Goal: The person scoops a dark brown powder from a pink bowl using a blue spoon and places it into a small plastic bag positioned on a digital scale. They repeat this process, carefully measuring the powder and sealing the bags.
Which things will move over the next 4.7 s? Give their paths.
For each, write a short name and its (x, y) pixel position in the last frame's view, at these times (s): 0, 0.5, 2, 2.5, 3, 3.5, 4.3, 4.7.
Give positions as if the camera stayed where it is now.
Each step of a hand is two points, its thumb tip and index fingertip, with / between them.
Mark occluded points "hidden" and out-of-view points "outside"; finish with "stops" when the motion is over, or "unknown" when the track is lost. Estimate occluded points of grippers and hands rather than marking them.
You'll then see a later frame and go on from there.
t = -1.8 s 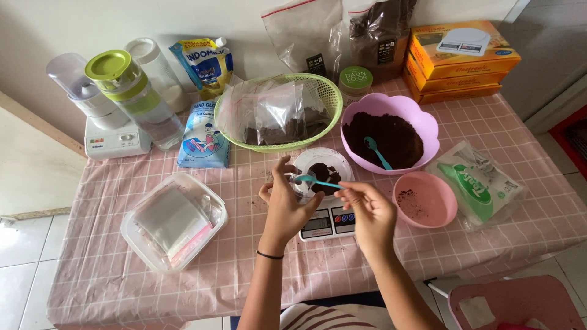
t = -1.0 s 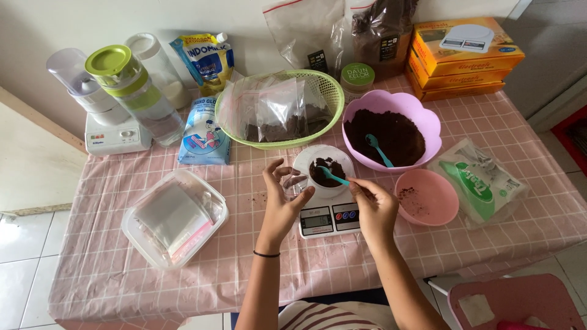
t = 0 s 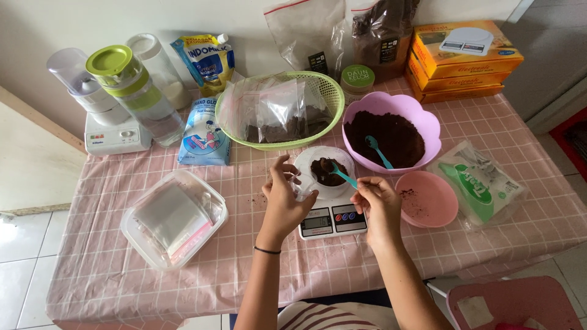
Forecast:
blue plastic spoon: (347, 178) (330, 185) (343, 181) (329, 186) (350, 173) (336, 183) (347, 175) (326, 187)
left hand: (316, 194)/(288, 158) (320, 190)/(297, 148) (321, 204)/(304, 181) (321, 205)/(304, 180) (322, 203)/(306, 181) (323, 206)/(307, 183) (318, 198)/(298, 179) (319, 195)/(297, 177)
right hand: (360, 184)/(360, 181) (346, 192)/(346, 188) (350, 191)/(351, 187) (339, 192)/(340, 188) (359, 180)/(358, 177) (349, 187)/(349, 185) (366, 181)/(366, 179) (343, 194)/(345, 191)

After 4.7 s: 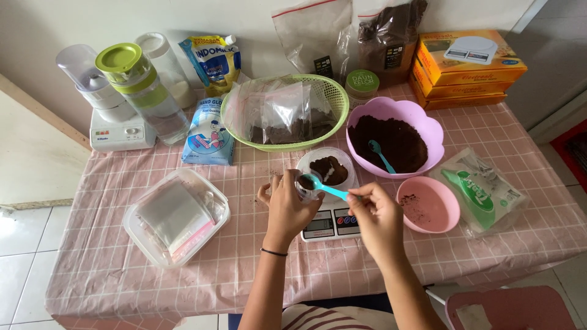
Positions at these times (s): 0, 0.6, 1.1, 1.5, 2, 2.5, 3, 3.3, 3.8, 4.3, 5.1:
blue plastic spoon: (330, 190) (340, 173) (342, 178) (338, 187) (347, 183) (342, 185) (326, 189) (331, 180) (346, 164) (359, 175) (361, 176)
right hand: (347, 197)/(349, 195) (360, 182)/(362, 182) (352, 182)/(353, 181) (349, 192)/(350, 191) (362, 187)/(364, 186) (359, 189)/(361, 187) (342, 199)/(342, 195) (355, 193)/(356, 188) (365, 174)/(367, 173) (367, 174)/(369, 172) (375, 173)/(374, 169)

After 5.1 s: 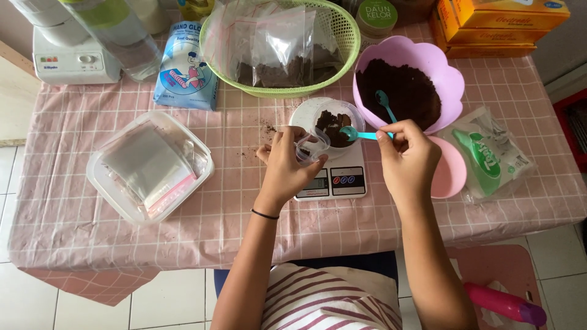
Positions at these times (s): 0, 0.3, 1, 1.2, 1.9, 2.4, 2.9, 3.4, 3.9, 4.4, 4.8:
blue plastic spoon: (366, 136) (358, 143) (344, 140) (352, 137) (331, 150) (364, 130) (343, 147) (345, 141) (347, 139) (333, 142) (335, 142)
small clear zip bag: (311, 148) (310, 148) (308, 152) (304, 147) stops
left hand: (322, 161)/(305, 139) (323, 163)/(305, 141) (323, 164)/(305, 143) (321, 160)/(299, 139) (321, 158)/(298, 133) (319, 154)/(297, 134) (320, 156)/(300, 139) (321, 161)/(301, 140) (320, 150)/(298, 130) (320, 154)/(296, 130) (318, 158)/(296, 134)
right hand: (382, 133)/(382, 129) (375, 140)/(374, 137) (359, 147)/(360, 146) (369, 145)/(368, 143) (345, 158)/(346, 153) (380, 140)/(378, 131) (357, 153)/(353, 147) (363, 148)/(359, 146) (371, 146)/(367, 142) (358, 151)/(355, 143) (365, 147)/(364, 139)

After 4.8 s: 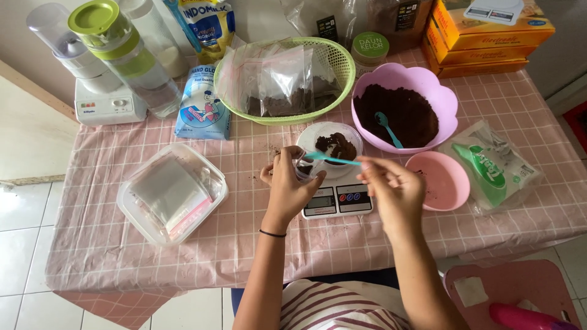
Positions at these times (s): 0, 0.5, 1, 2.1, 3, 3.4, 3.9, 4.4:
blue plastic spoon: (335, 160) (463, 167) (440, 183) stops
small clear zip bag: (307, 166) (301, 170) (305, 175) (290, 173) (298, 163) (305, 163) (299, 164) (292, 167)
left hand: (323, 176)/(301, 156) (320, 176)/(299, 159) (322, 180)/(307, 160) (316, 175)/(294, 163) (314, 167)/(294, 147) (321, 171)/(306, 152) (316, 169)/(290, 141) (310, 168)/(283, 141)
right hand: (363, 164)/(363, 157) (499, 162)/(492, 157) (463, 169)/(476, 162) (318, 169)/(363, 140) (325, 169)/(361, 130) (338, 184)/(348, 121) (332, 170)/(361, 127) (323, 176)/(365, 137)

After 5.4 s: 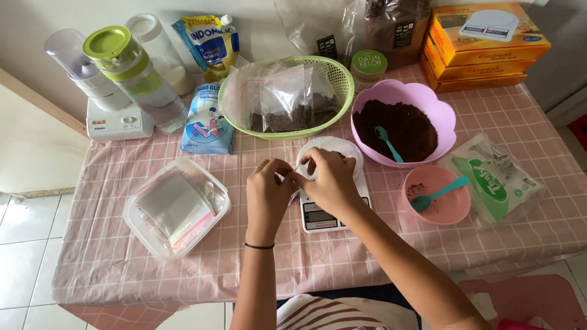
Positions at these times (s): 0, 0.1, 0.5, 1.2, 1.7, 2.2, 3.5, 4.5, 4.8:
small clear zip bag: (293, 186) (293, 187) (284, 175) (288, 175) (299, 177) (290, 178) (299, 178) stops
clear plastic cup: (341, 158) (341, 158) (341, 158) (341, 158) (341, 158) (341, 158) (319, 162) (309, 165) (307, 167)
left hand: (291, 178)/(291, 173) (289, 174)/(288, 171) (263, 172)/(268, 166) (277, 173)/(281, 158) (316, 195)/(297, 155) (311, 183)/(291, 157) (317, 188)/(298, 160) (320, 189)/(298, 162) (320, 193)/(297, 164)
right hand: (290, 175)/(302, 167) (305, 176)/(304, 165) (299, 172)/(295, 160) (297, 167)/(300, 152) (300, 163)/(306, 151) (328, 196)/(370, 163) (322, 189)/(310, 131) (319, 191)/(289, 144) (320, 194)/(286, 149)

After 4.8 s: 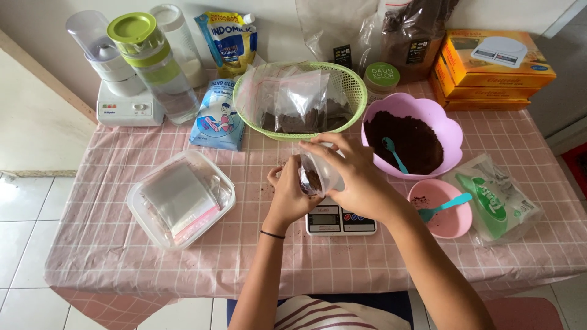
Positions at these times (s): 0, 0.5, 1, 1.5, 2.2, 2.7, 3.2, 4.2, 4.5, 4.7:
small clear zip bag: (309, 182) (308, 179) (306, 179) (305, 179) (303, 179) (303, 179) (298, 179) (321, 183) (316, 176) (321, 169)
clear plastic cup: (324, 167) (322, 161) (327, 160) (348, 172) (352, 165) stops
left hand: (327, 194)/(307, 164) (328, 190)/(309, 162) (326, 189)/(307, 162) (325, 184)/(306, 161) (326, 178)/(302, 164) (329, 179)/(301, 165) (322, 175)/(298, 162) (323, 196)/(315, 161) (329, 191)/(320, 182) (323, 184)/(319, 181)
right hand: (330, 195)/(303, 147) (334, 185)/(300, 144) (332, 187)/(311, 137) (330, 191)/(368, 155) (322, 206)/(313, 188) (323, 193)/(305, 189) (326, 191)/(321, 164) (338, 163)/(333, 163) (330, 167)/(332, 161) (314, 183)/(325, 173)

